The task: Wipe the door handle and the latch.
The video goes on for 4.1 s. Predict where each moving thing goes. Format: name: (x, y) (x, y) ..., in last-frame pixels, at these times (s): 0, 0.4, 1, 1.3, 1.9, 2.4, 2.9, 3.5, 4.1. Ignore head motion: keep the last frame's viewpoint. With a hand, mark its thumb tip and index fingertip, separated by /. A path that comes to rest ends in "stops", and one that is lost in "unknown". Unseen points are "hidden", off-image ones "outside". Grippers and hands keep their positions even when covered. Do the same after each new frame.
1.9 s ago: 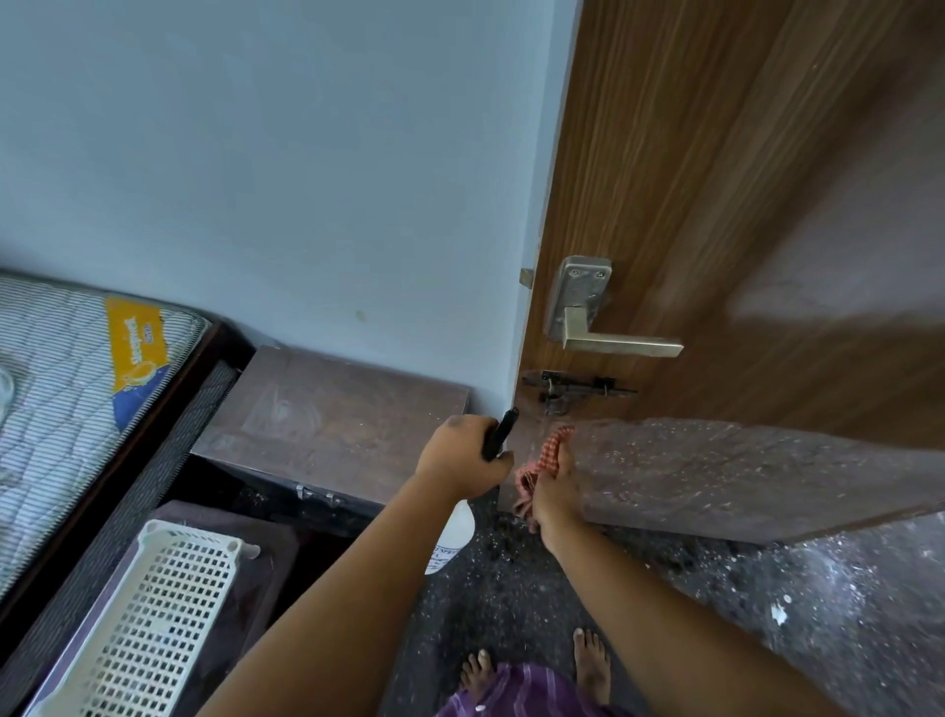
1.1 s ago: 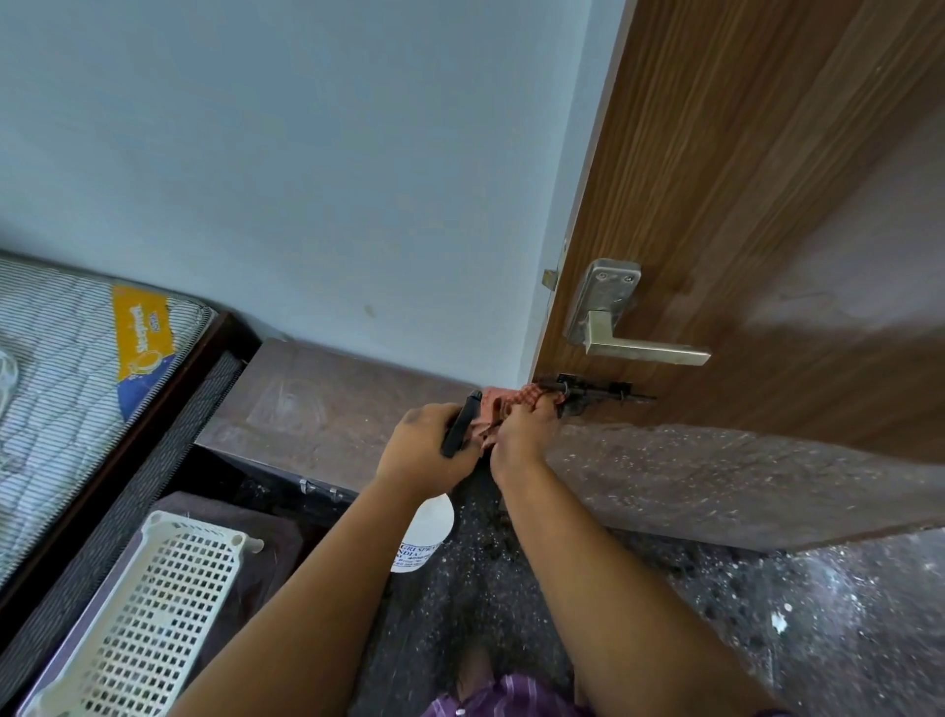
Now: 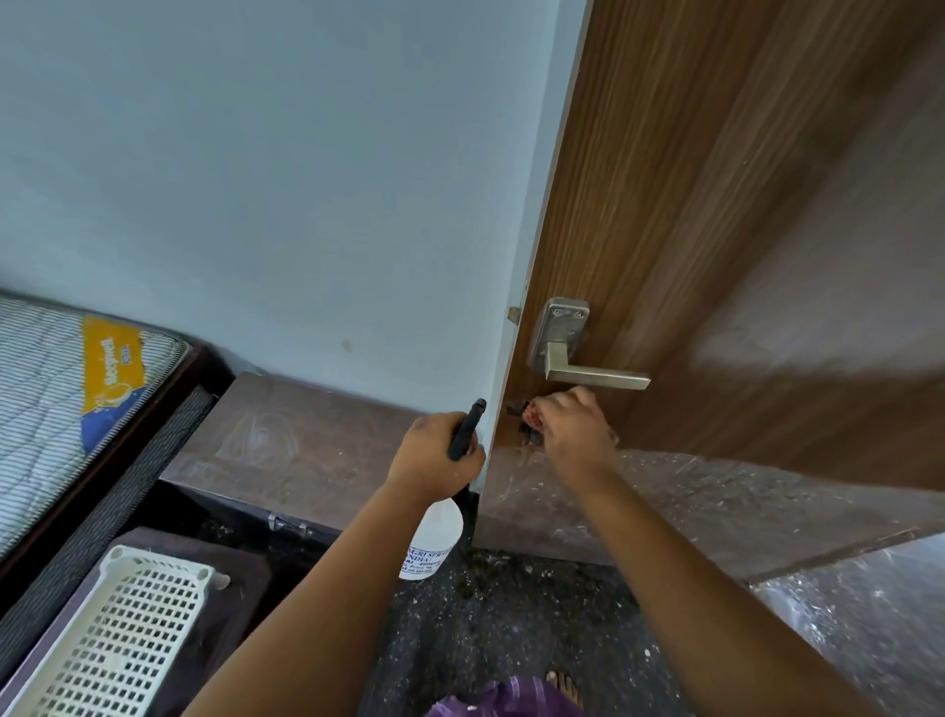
white spray bottle with black trigger: (439, 519) (432, 524) (426, 524) (420, 531) (425, 522) (447, 517) (469, 504) (516, 526) (520, 521)
red checkered cloth: (533, 417) (528, 420) (600, 419) (580, 422) (549, 408) (665, 407) (581, 419) (720, 473) (626, 448)
left hand: (476, 447)/(468, 454) (465, 451)/(458, 458) (460, 447)/(454, 455) (452, 453)/(445, 460) (462, 441)/(454, 451) (485, 444)/(481, 453) (510, 438)/(505, 444) (581, 478)/(564, 472) (572, 468)/(567, 459)
right hand: (552, 428)/(539, 412) (526, 442)/(536, 412) (535, 422)/(527, 411) (526, 425)/(518, 416) (518, 439)/(505, 438) (687, 421)/(712, 410) (605, 447)/(587, 409) (746, 473)/(706, 468) (621, 441)/(629, 434)

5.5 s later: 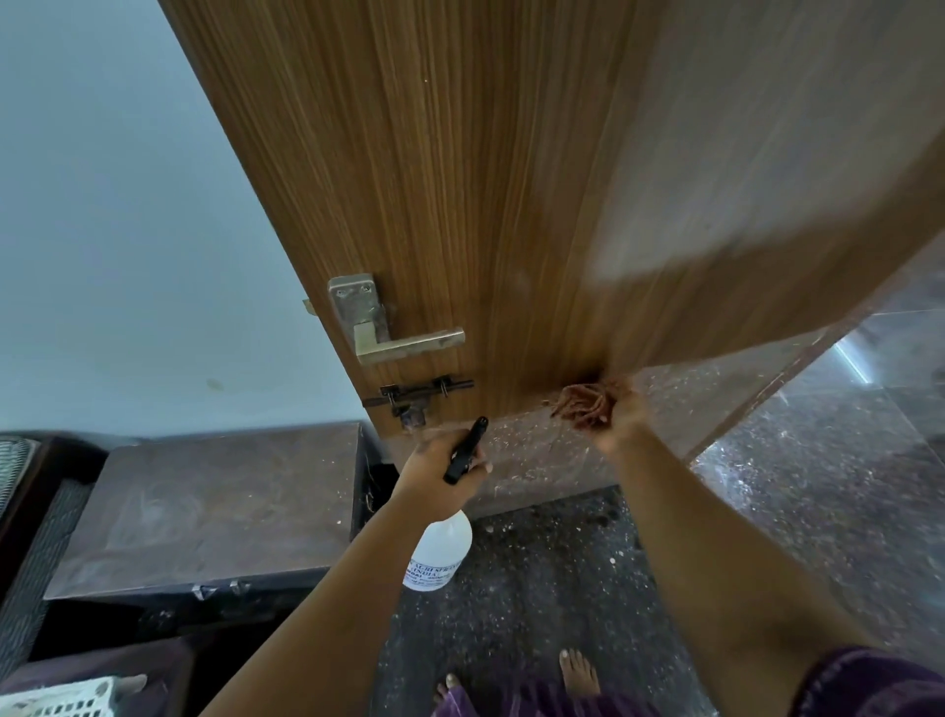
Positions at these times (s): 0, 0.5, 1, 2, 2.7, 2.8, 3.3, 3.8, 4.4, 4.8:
white spray bottle with black trigger: (443, 535) (530, 536) (552, 492) (550, 482) (589, 442) (598, 439) (645, 422) (658, 412) (648, 418) (623, 435)
red checkered cloth: (583, 404) (600, 417) (646, 392) (726, 410) (774, 342) (790, 345) (795, 352) (822, 319) (821, 332) (757, 355)
left hand: (487, 464)/(481, 460) (561, 455)/(547, 462) (570, 426)/(556, 445) (601, 441)/(574, 439) (647, 405)/(632, 405) (661, 406)/(647, 404) (721, 404)/(702, 400) (724, 400)/(713, 396) (718, 399)/(702, 397) (700, 417)/(673, 408)
right hand: (616, 391)/(586, 392) (609, 401)/(594, 407) (644, 401)/(665, 387) (726, 415)/(759, 399) (748, 353)/(781, 336) (770, 351)/(802, 337) (797, 355)/(821, 342) (793, 329)/(828, 309) (802, 340)/(835, 325) (727, 361)/(757, 347)

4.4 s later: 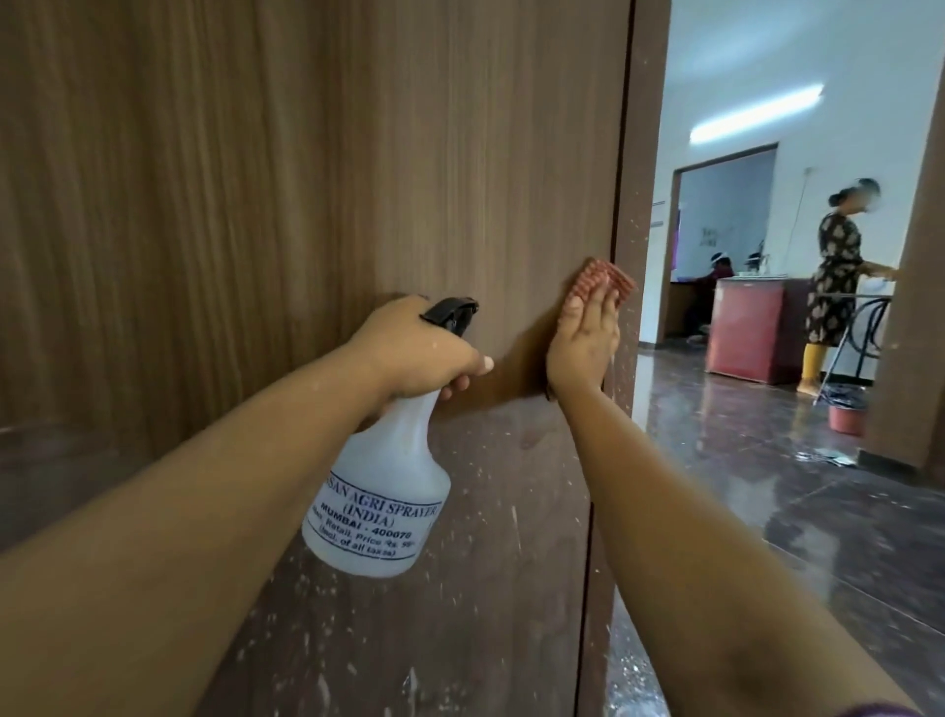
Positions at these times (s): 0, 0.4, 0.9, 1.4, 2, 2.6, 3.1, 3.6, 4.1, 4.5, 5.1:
white spray bottle with black trigger: (387, 461) (318, 499) (298, 515) (258, 558) outside outside outside hidden hidden hidden hidden
red checkered cloth: (596, 288) (528, 305) (599, 324) (480, 300) (455, 272) (339, 269) (180, 261) outside outside outside outside
left hand: (494, 359)/(468, 370) (460, 369)/(413, 390) (440, 375)/(390, 394) (376, 383)/(345, 403) (94, 433)/(33, 480) outside outside outside unknown
right hand: (580, 300)/(607, 282) (491, 322)/(526, 304) (589, 325)/(614, 316) (470, 290)/(501, 278) (432, 277)/(482, 268) (314, 320)/(339, 255) (97, 274)/(201, 227) outside outside outside outside

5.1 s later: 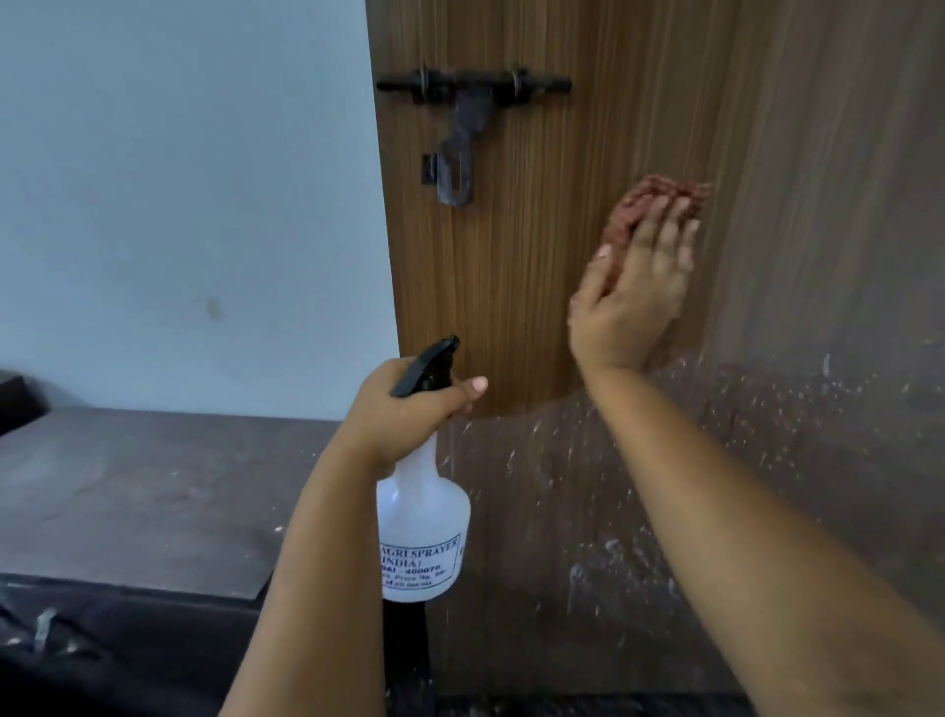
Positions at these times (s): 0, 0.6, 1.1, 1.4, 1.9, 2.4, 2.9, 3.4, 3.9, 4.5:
white spray bottle with black trigger: (419, 497) (481, 527) (454, 522) (488, 527) (564, 533) (608, 514) (663, 467) (723, 451) (785, 459) (838, 469)
red checkered cloth: (647, 211) (886, 254) (498, 401) (631, 328) (791, 337) (917, 361) (939, 242) outside outside outside
left hand: (483, 379)/(465, 402) (554, 404)/(520, 436) (528, 398)/(502, 421) (564, 424)/(542, 443) (653, 428)/(602, 449) (698, 408)/(662, 432) (751, 360)/(715, 378) (813, 352)/(778, 372) (878, 367)/(835, 389) outside/(899, 397)
right hand: (613, 242)/(664, 202) (857, 271)/(910, 245) (476, 452)/(461, 417) (625, 373)/(625, 319) (754, 358)/(809, 337) (883, 374)/(944, 356) (898, 276)/outside outside outside outside

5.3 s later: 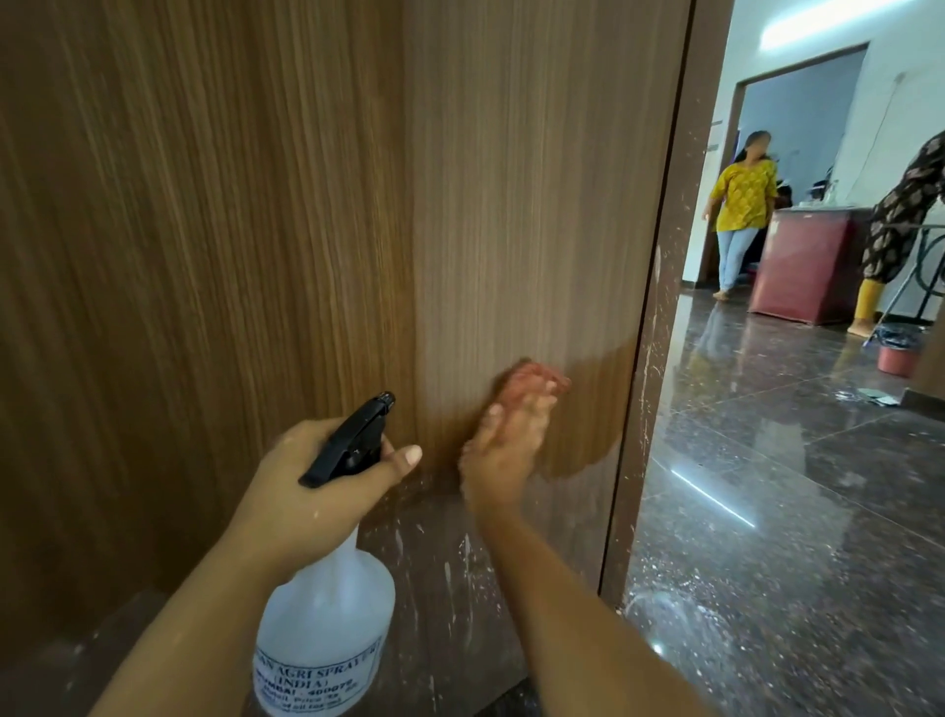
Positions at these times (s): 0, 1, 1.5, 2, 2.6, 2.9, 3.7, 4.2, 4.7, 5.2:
white spray bottle with black trigger: (328, 594) (289, 696) outside outside outside outside outside outside outside outside
red checkered cloth: (524, 389) (396, 491) (366, 484) (334, 477) (260, 504) (74, 624) outside outside outside (86, 462)
left hand: (425, 443)/(395, 468) (396, 535)/(357, 557) (431, 619)/(396, 641) (201, 657)/outside outside outside outside outside outside outside
right hand: (504, 405)/(544, 386) (366, 540)/(396, 483) unknown

